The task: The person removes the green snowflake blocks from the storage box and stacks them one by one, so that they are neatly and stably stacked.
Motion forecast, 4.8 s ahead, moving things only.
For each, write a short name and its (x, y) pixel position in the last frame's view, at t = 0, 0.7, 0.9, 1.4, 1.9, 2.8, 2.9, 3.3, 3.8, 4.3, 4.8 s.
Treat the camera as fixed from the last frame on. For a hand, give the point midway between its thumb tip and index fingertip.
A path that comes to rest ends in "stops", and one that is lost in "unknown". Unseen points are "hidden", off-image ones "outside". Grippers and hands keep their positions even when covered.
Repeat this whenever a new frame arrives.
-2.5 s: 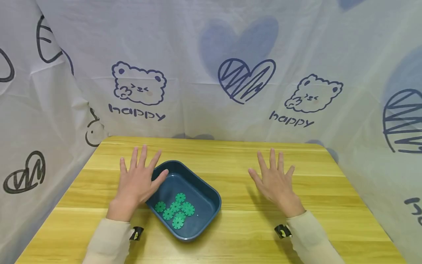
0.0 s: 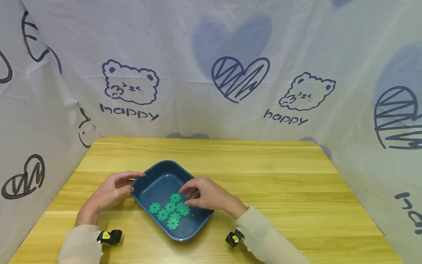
green snowflake block: (173, 224) (173, 224) (173, 224) (175, 224) (177, 223) (195, 201) (201, 197) (217, 191) (229, 189) (236, 191) (242, 193)
right hand: (183, 196) (174, 217) (172, 220) (172, 224) (175, 222) (193, 201) (197, 197) (213, 190) (225, 189) (230, 191) (236, 193)

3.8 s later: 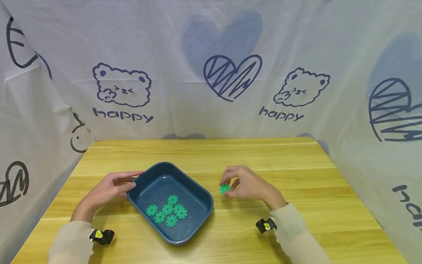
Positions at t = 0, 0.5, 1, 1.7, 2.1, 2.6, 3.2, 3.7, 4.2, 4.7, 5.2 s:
green snowflake block: (225, 188) (232, 190) (238, 192) (244, 194) stops
right hand: (220, 189) (227, 190) (233, 192) (238, 193) (239, 194) (224, 185) (194, 191) (181, 202) (175, 209) (175, 210) (178, 211)

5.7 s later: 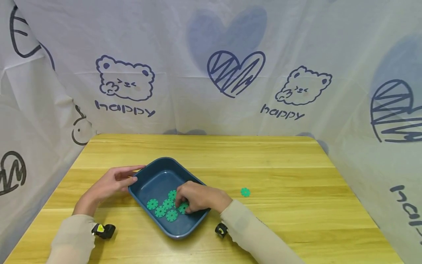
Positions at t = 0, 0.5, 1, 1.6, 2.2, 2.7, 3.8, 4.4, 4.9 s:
green snowflake block: (183, 208) (185, 206) (186, 206) (184, 200) (204, 189) (223, 186) (247, 191) stops
right hand: (181, 206) (181, 206) (183, 205) (181, 199) (200, 189) (219, 185) (242, 189) stops

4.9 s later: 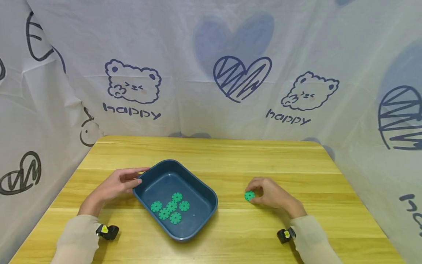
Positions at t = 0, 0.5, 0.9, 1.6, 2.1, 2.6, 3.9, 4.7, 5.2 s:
right hand: (244, 195) (243, 195) (243, 195) (241, 190) (243, 195) (242, 196) (204, 190) (182, 206) (176, 213)

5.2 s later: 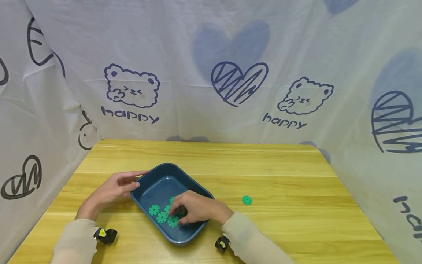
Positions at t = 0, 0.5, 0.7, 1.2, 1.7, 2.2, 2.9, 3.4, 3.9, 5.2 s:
green snowflake block: (173, 221) (173, 221) (173, 221) (173, 222) (175, 223) (174, 222) (185, 210) (201, 200) (219, 197) (246, 198)
right hand: (174, 216) (174, 218) (173, 218) (173, 218) (176, 219) (176, 217) (185, 207) (201, 198) (217, 195) (243, 196)

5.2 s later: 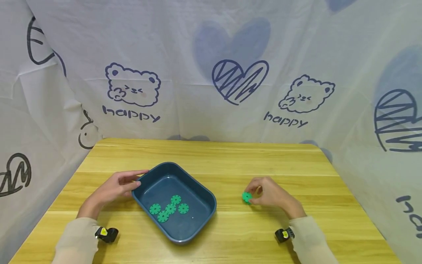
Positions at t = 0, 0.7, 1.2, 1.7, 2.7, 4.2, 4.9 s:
right hand: (244, 195) (245, 197) (245, 197) (245, 198) (246, 197) (190, 202) (181, 207)

